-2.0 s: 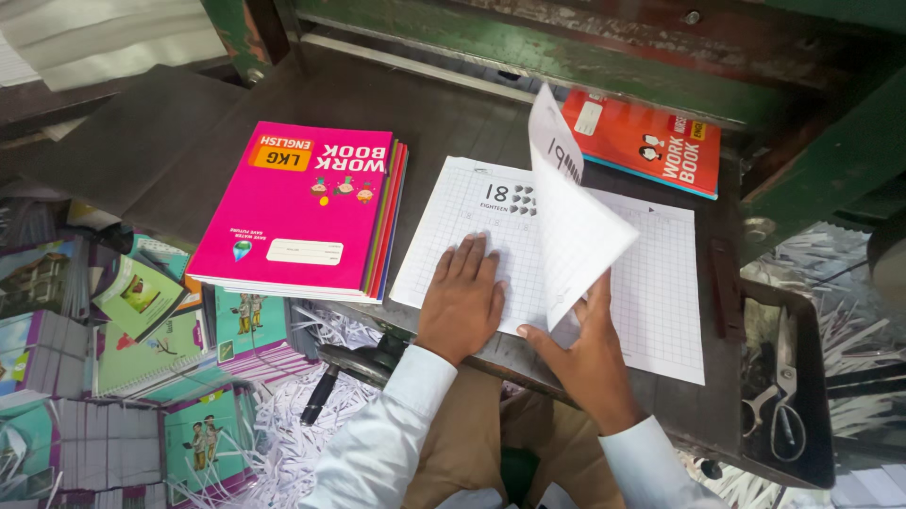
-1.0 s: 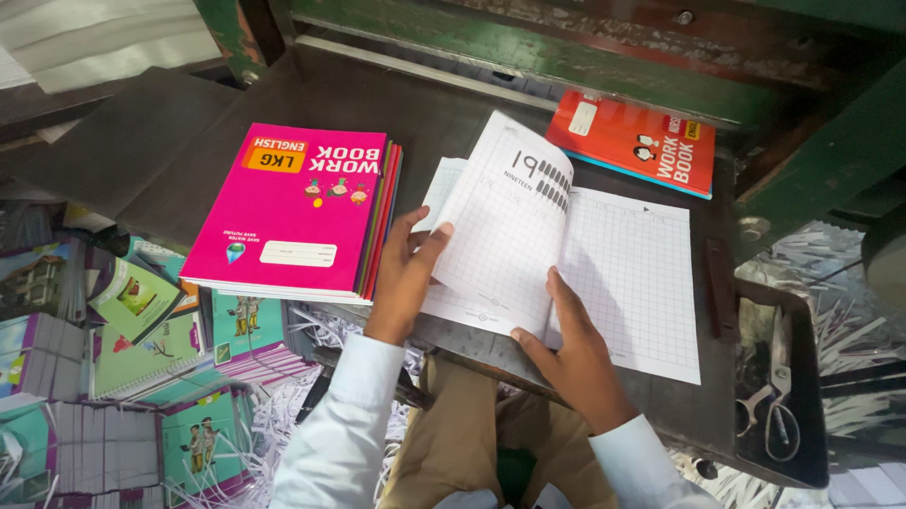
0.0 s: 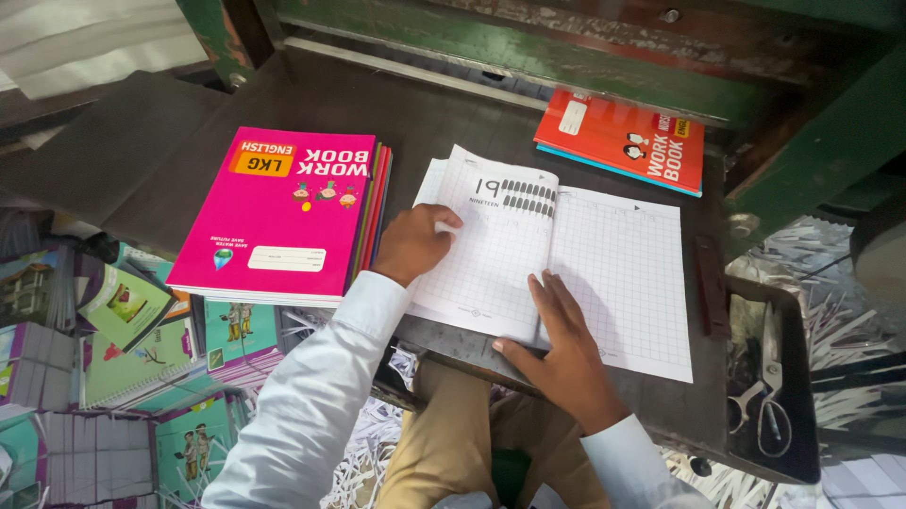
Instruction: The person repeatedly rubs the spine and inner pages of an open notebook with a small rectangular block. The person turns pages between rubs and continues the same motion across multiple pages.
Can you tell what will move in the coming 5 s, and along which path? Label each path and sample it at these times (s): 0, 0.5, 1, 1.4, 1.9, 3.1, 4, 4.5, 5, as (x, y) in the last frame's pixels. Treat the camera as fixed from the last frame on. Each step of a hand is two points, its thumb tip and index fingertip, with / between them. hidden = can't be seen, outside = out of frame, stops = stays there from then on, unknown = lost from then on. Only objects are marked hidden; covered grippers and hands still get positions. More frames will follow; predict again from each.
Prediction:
small dark brown rectangular block: (711, 286) (711, 286) (711, 286) (711, 286) (711, 286) (710, 282) (687, 255) (558, 264) (552, 274)
left hand: (447, 238)/(457, 224) (441, 241)/(456, 226) (437, 242)/(464, 223) (447, 244)/(463, 228) (488, 264)/(463, 239) (474, 238)/(469, 228) (514, 273)/(480, 220) (517, 281)/(477, 224) (518, 282)/(478, 225)
right hand: (500, 345)/(534, 277) (500, 348)/(539, 278) (499, 347)/(538, 278) (499, 346)/(537, 277) (499, 346)/(540, 279) (688, 278)/(711, 259) (688, 278)/(695, 243) (581, 286)/(560, 258) (569, 292)/(549, 271)

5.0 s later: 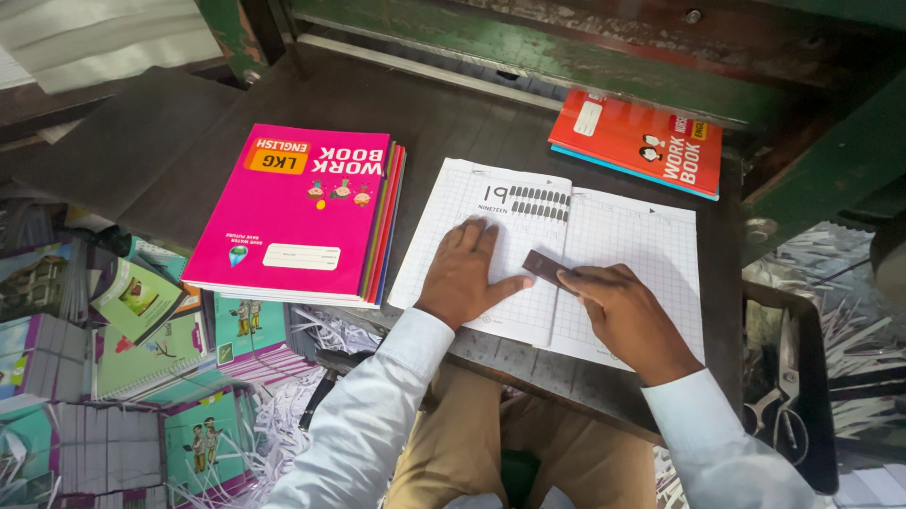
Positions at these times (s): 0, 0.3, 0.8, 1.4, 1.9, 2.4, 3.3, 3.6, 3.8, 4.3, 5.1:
small dark brown rectangular block: (565, 277) (563, 275) (563, 258) (565, 233) (571, 209) (576, 194) (571, 198) (571, 208) (569, 209) (568, 216) (566, 244)
left hand: (528, 284)/(489, 226) (527, 284)/(489, 226) (528, 284)/(490, 226) (529, 283)/(491, 226) (530, 283)/(492, 226) (530, 283)/(491, 227) (529, 283)/(490, 226) (530, 283)/(490, 225) (529, 283)/(489, 225) (528, 283)/(490, 226) (509, 262)/(491, 226)
right hand: (580, 296)/(560, 274) (579, 293)/(559, 276) (579, 276)/(560, 259) (585, 251)/(565, 233) (591, 227)/(572, 213) (590, 211)/(576, 194) (593, 213)/(575, 181) (590, 219)/(571, 191) (583, 223)/(572, 197) (582, 226)/(567, 204) (584, 255)/(562, 230)

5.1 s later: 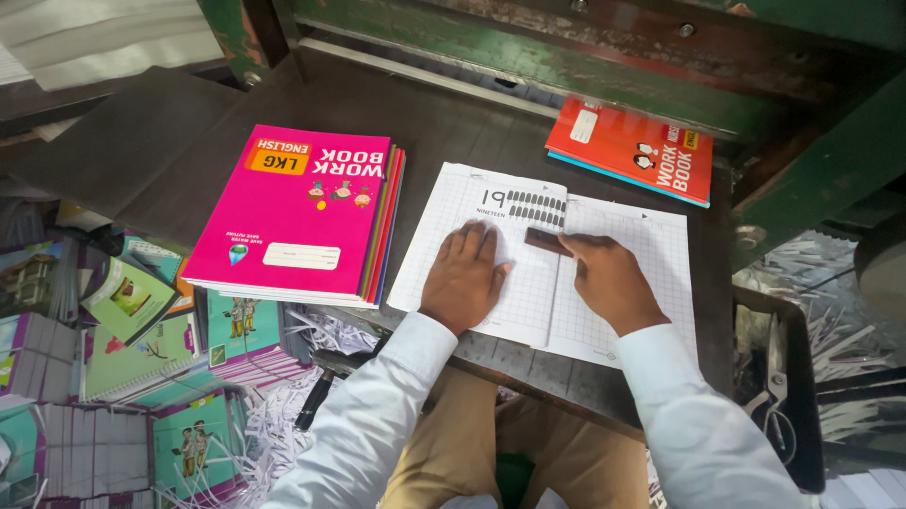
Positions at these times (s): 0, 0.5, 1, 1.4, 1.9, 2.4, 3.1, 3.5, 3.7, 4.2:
small dark brown rectangular block: (565, 249) (565, 265) (565, 283) (567, 300) (567, 316) (567, 335) (567, 351) (568, 350) (580, 339) (683, 282)
left hand: (508, 265)/(490, 230) (505, 265)/(489, 230) (505, 266)/(489, 230) (505, 266)/(487, 230) (504, 266)/(487, 229) (504, 266)/(487, 230) (503, 266)/(485, 230) (504, 267)/(486, 230) (504, 266)/(489, 233) (478, 263)/(480, 255)
right hand: (582, 260)/(560, 235) (584, 276)/(560, 253) (584, 290)/(559, 271) (586, 309)/(559, 289) (586, 327)/(559, 306) (590, 349)/(561, 323) (593, 365)/(561, 339) (593, 364)/(563, 337) (605, 357)/(572, 324) (681, 294)/(688, 265)

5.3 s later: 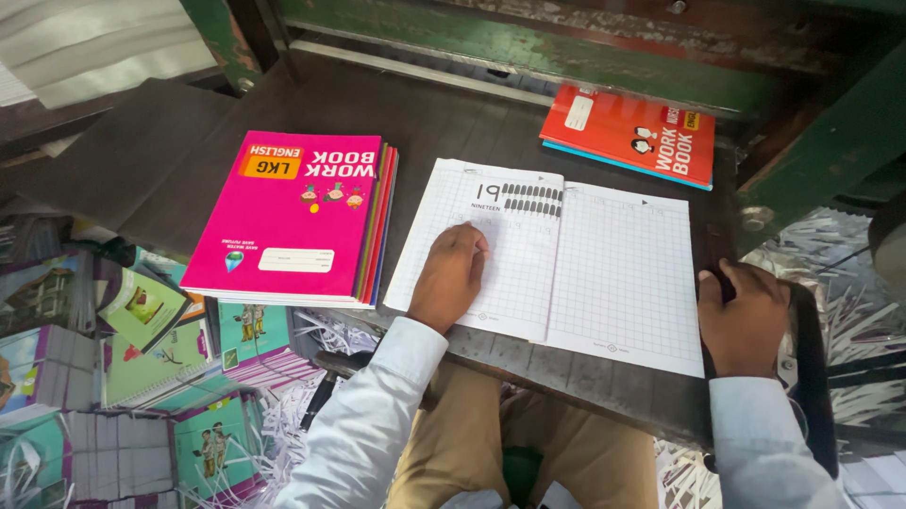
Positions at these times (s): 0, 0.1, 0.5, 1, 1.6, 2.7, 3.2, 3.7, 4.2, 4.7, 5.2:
left hand: (478, 256)/(479, 248) (477, 255)/(480, 247) (497, 261)/(488, 251) (608, 286)/(596, 286) (648, 380)/(641, 324) (654, 353)/(651, 343) (660, 341)/(648, 340) (658, 336)/(648, 336) (658, 332)/(643, 334) (654, 307)/(630, 316) (639, 297)/(625, 290)
right hand: (709, 278)/(722, 269) (707, 277)/(721, 268) (703, 277)/(719, 266) (699, 277)/(713, 265) (701, 275)/(712, 264) (705, 274)/(716, 264) (726, 267)/(728, 262) (736, 270)/(735, 259) (752, 264)/(752, 249) (762, 261)/(761, 242) (679, 283)/(704, 248)

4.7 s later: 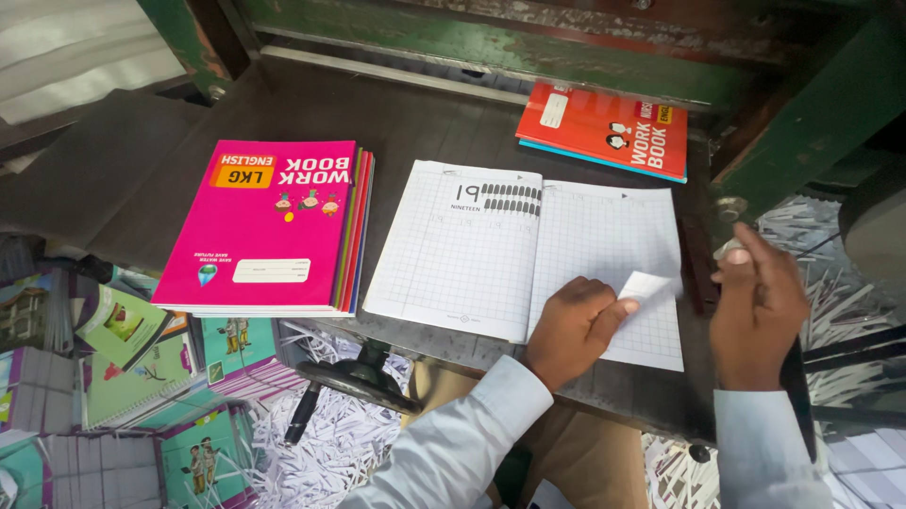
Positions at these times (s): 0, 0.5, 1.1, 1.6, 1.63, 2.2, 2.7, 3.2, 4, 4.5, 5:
left hand: (633, 305)/(611, 315) (619, 295)/(605, 289) (535, 260)/(542, 227) (460, 244)/(457, 230) (456, 247)/(452, 231) (430, 269)/(425, 264) (422, 283)/(429, 268) (420, 270)/(424, 259) (424, 271)/(431, 262) (497, 293)/(437, 277) (492, 292)/(482, 259)
right hand: (737, 255)/(735, 235) (659, 279)/(682, 243) (642, 293)/(659, 251) (643, 296)/(657, 254) (642, 296)/(657, 254) (646, 299)/(656, 257) (643, 300)/(652, 260) (638, 298)/(648, 262) (634, 297)/(638, 269) (636, 296)/(642, 267) (686, 288)/(703, 267)

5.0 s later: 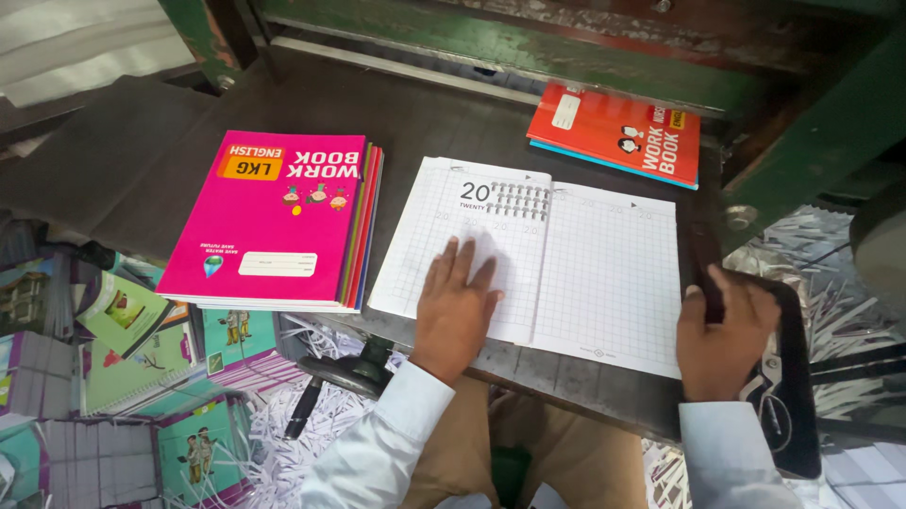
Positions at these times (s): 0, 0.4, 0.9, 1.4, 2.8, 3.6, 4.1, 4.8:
small dark brown rectangular block: (708, 269) (710, 276) (700, 257) (558, 253) (546, 232) (553, 192) (556, 184) (551, 196)
left hand: (499, 292)/(489, 259) (499, 295)/(502, 270) (523, 310)/(492, 268) (526, 312)/(493, 269) (527, 310)/(496, 265) (526, 310)/(495, 265) (526, 312)/(495, 267) (527, 355)/(495, 267)
right hand: (694, 293)/(712, 273) (708, 288)/(716, 278) (706, 277)/(714, 254) (593, 276)/(566, 250) (567, 249)/(549, 239) (574, 211)/(559, 201) (572, 190)/(560, 186) (565, 207)/(557, 193)

